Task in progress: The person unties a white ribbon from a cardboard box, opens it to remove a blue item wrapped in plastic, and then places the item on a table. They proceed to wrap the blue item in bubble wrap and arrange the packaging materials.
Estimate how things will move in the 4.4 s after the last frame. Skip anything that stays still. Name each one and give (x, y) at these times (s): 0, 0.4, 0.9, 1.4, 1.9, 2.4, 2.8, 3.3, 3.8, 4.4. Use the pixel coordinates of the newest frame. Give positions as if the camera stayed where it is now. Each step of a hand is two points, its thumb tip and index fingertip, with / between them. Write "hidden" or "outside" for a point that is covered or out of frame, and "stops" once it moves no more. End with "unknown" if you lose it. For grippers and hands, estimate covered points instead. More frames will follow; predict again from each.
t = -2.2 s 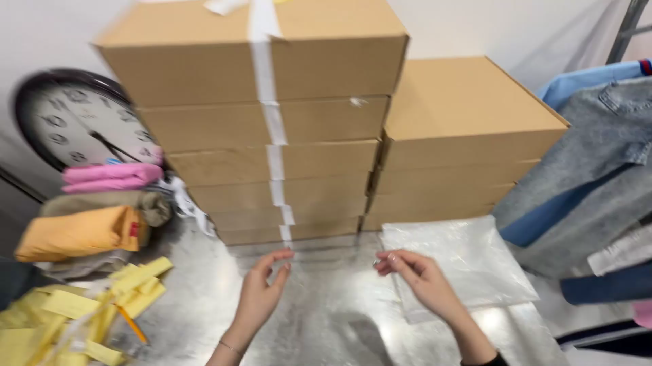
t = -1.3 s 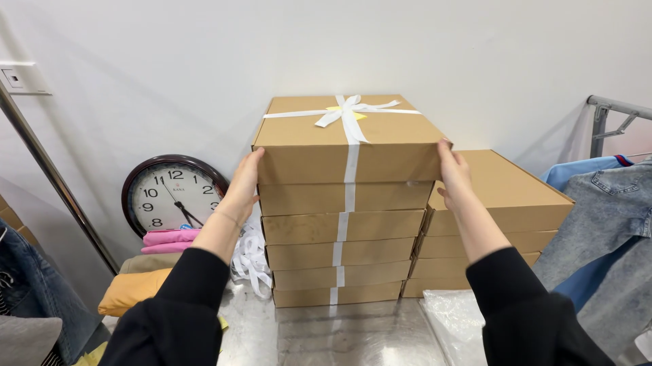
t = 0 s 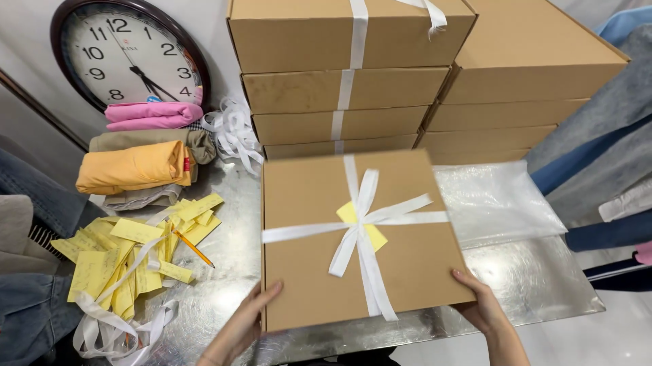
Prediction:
white ribbon: (361, 223) (356, 235) (358, 232) (360, 235) (362, 237) (358, 233) (356, 233) (370, 229) (369, 238) (358, 236)
yellow paper note: (362, 226) (356, 237) (360, 236) (316, 220) (182, 217) stops
left hand: (279, 285)/(278, 277) (280, 296)/(275, 288) (350, 229)/(337, 222) (298, 220)/(296, 227) (175, 232)/(173, 236) (321, 240)/(326, 238) (353, 243)/(348, 242) (338, 241)/(343, 233) (378, 252)/(371, 253) (345, 236)/(346, 237)
right hand: (454, 273)/(444, 266) (451, 277)/(443, 272) (422, 230)/(421, 219) (372, 200)/(370, 195) (374, 209)/(370, 205) (377, 218)/(372, 215) (386, 221)/(384, 224) (517, 201)/(512, 205) (393, 223)/(390, 219) (366, 239)/(364, 228)

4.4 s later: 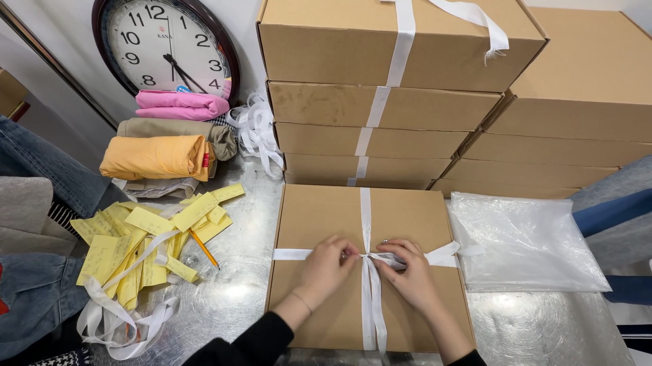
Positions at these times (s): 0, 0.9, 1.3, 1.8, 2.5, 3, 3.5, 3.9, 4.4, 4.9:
white ribbon: (369, 257) (370, 253) (363, 254) (364, 253) (362, 252) (348, 253) (349, 252) (346, 254) (337, 255) (337, 254)
left hand: (355, 257)/(355, 257) (368, 252)/(364, 255) (329, 243)/(325, 242) (358, 253)/(354, 252) (356, 253)/(353, 251) (333, 257)/(330, 256) (339, 254)/(336, 252) (339, 254)/(334, 254) (326, 259)/(322, 257) (329, 257)/(323, 256)
right hand: (376, 262)/(376, 250) (385, 242)/(386, 238) (385, 240)/(387, 237) (384, 240)/(386, 238) (385, 239)/(386, 237) (389, 239)/(389, 236) (388, 240)/(388, 238) (388, 241)/(389, 239) (382, 241)/(388, 237) (383, 242)/(388, 240)

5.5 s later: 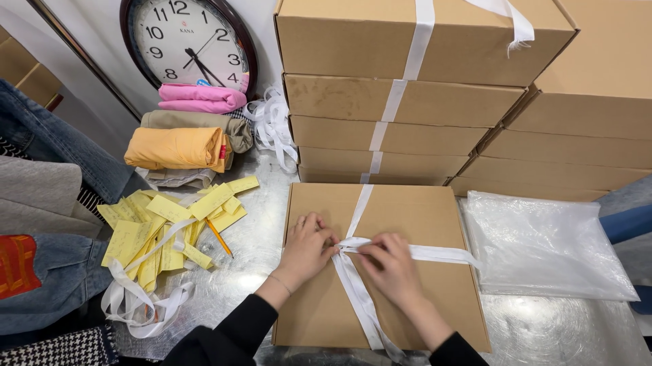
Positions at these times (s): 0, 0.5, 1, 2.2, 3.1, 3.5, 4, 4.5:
white ribbon: (343, 247) (342, 249) (354, 249) (360, 254) (366, 257) (356, 256) (372, 247) (418, 204)
left hand: (339, 250)/(335, 245) (334, 250)/(331, 251) (346, 255)/(341, 242) (366, 277)/(357, 282) (228, 336)/(217, 350) (279, 268)/(280, 267) (231, 318)/(235, 315) (396, 224)/(414, 203)
right hand: (357, 256)/(360, 250) (344, 253)/(346, 253) (362, 256)/(365, 250) (391, 236)/(402, 237) (529, 254)/(544, 251) (363, 259)/(368, 257) (375, 237)/(383, 246) (443, 158)/(478, 167)

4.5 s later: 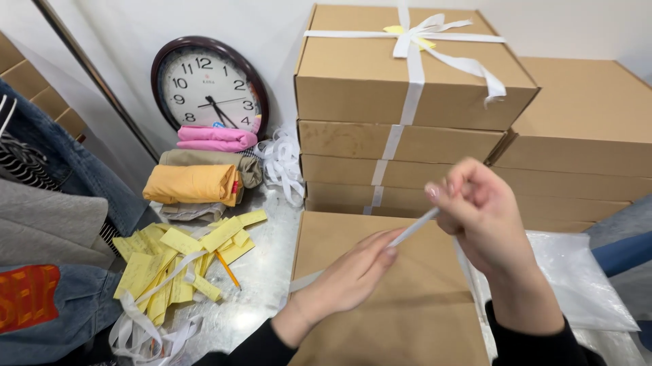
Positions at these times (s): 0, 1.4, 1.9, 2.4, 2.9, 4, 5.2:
white ribbon: (413, 230) (530, 205) (513, 188) (540, 222) (506, 248) (481, 225) (448, 248)
left hand: (394, 248)/(409, 230) (449, 272)/(458, 246) (451, 252)/(462, 274) (533, 212)/(515, 238) (566, 191)/(549, 216) (455, 247)/(455, 269) (498, 173)/(467, 200)
right hand: (431, 190)/(460, 197) outside (603, 100)/(609, 128) (540, 189)/(562, 218) (587, 181)/(528, 222) (548, 159)/(540, 199) (464, 194)/(450, 181)

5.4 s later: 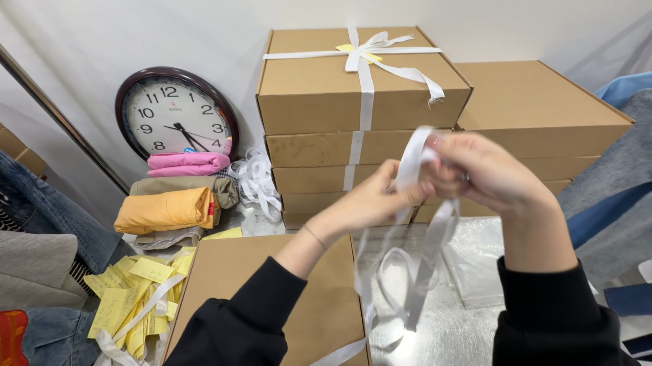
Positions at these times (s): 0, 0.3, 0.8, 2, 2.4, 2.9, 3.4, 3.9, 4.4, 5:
brown cardboard box: (270, 303) (270, 303) (270, 303) (270, 303) (270, 303) (270, 303) (266, 303) (322, 300) (341, 311) (338, 314)
white ribbon: (418, 219) (437, 186) (434, 167) (297, 261) (281, 261) (265, 178) (259, 178) stops
left hand: (429, 187)/(415, 177) (463, 199)/(471, 211) (360, 170)/(354, 191) (287, 294)/(265, 225) (275, 256)/(278, 248) (256, 135)/(250, 137) outside outside/(242, 349) outside/(253, 341) outside/(246, 364)
right hand: (433, 139)/(448, 172) (469, 97)/(480, 78) (598, 145)/(606, 151) (271, 265)/(261, 267) (288, 244)/(281, 224) (349, 248)/(344, 242) (355, 268)/(361, 265) (423, 287)/(425, 302) (438, 291)/(418, 311) (436, 308)/(418, 331)

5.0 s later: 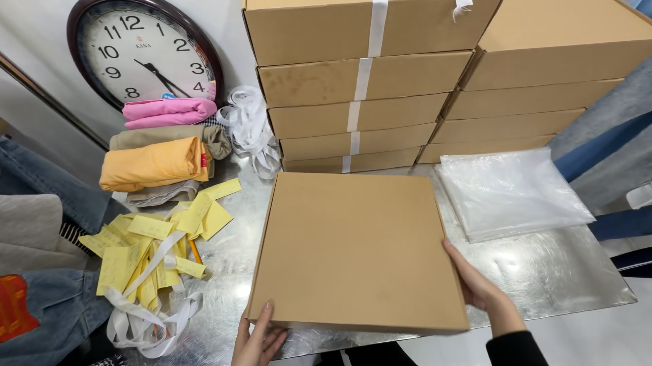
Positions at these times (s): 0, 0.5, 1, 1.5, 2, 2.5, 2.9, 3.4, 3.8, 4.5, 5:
brown cardboard box: (354, 252) (348, 255) (367, 274) (408, 300) (404, 299) (376, 279) (387, 303) (375, 235) (355, 200) (347, 193) (347, 193)
left hand: (268, 306)/(262, 303) (260, 303)/(235, 276) (284, 342)/(275, 327) outside/(311, 358) outside (284, 349)/(287, 358) outside (255, 163)/(246, 141) (321, 222)/(305, 215) (321, 257)/(296, 258) (313, 257)/(313, 255)
right hand: (445, 241)/(425, 264) (427, 199)/(442, 184) (439, 239)/(455, 256) (428, 361)/outside (502, 277)/(497, 270) (467, 268)/(454, 279) (483, 277)/(451, 283) (468, 306)/(452, 288) (470, 304)/(454, 282) (411, 234)/(426, 237) (403, 235)/(403, 236)

